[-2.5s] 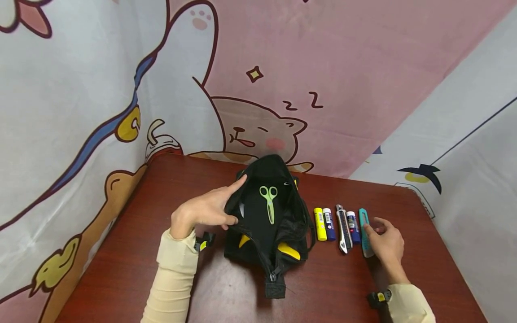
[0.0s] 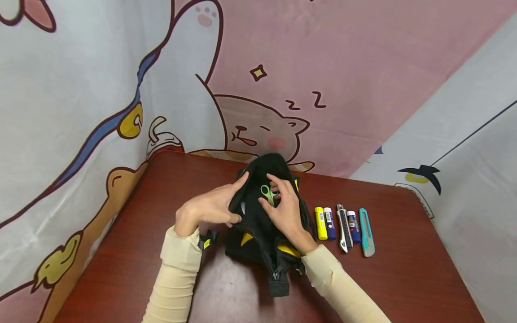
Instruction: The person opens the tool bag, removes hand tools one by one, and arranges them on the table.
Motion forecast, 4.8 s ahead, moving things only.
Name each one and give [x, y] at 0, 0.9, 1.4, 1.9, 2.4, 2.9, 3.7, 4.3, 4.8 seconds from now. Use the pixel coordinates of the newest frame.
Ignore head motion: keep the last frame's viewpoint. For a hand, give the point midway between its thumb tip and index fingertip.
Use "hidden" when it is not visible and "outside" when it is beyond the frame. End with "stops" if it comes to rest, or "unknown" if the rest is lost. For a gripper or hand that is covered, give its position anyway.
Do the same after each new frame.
light green scissors: [270, 199] [270, 200] [270, 201] [266, 207] [266, 209] [266, 209] [268, 201] [281, 192] [310, 191]
right hand: [269, 186] [269, 196] [270, 197] [267, 200] [267, 205] [266, 205] [269, 193] [284, 181] [315, 178]

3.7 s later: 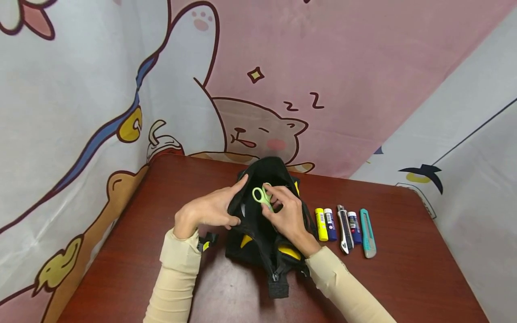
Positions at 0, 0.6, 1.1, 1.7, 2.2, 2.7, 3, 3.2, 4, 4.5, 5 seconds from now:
light green scissors: [267, 203] [279, 193] [308, 192] [347, 201] [378, 214] [384, 230] [384, 234] stops
right hand: [268, 195] [282, 182] [314, 179] [356, 191] [388, 203] [392, 220] [390, 226] [390, 227] [389, 226] [391, 215] [358, 187]

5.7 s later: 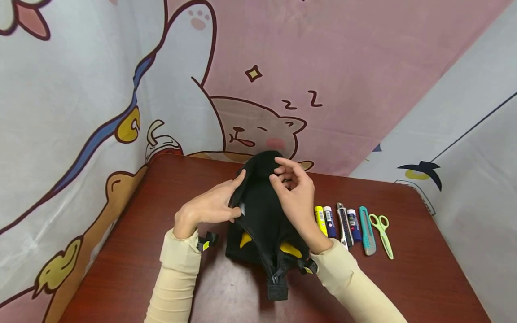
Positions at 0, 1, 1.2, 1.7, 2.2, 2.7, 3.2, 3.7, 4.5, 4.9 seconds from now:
silver utility knife: hidden [241, 211] [241, 211] [241, 211] [242, 209] [247, 209] [250, 209] [251, 210] [259, 201] [270, 196]
right hand: [279, 168] [256, 187] [252, 194] [248, 201] [247, 204] [251, 205] [252, 206] [251, 208] [259, 200] [269, 193]

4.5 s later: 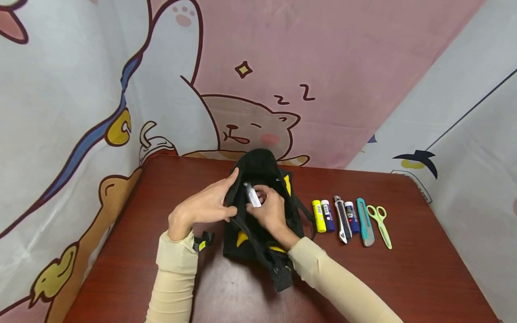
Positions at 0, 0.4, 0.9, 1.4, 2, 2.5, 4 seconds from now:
silver utility knife: [254, 198] [264, 193] [288, 190] [341, 193] [390, 205] [403, 221] [400, 227]
right hand: [255, 198] [265, 190] [288, 185] [343, 188] [393, 199] [410, 213] [404, 220]

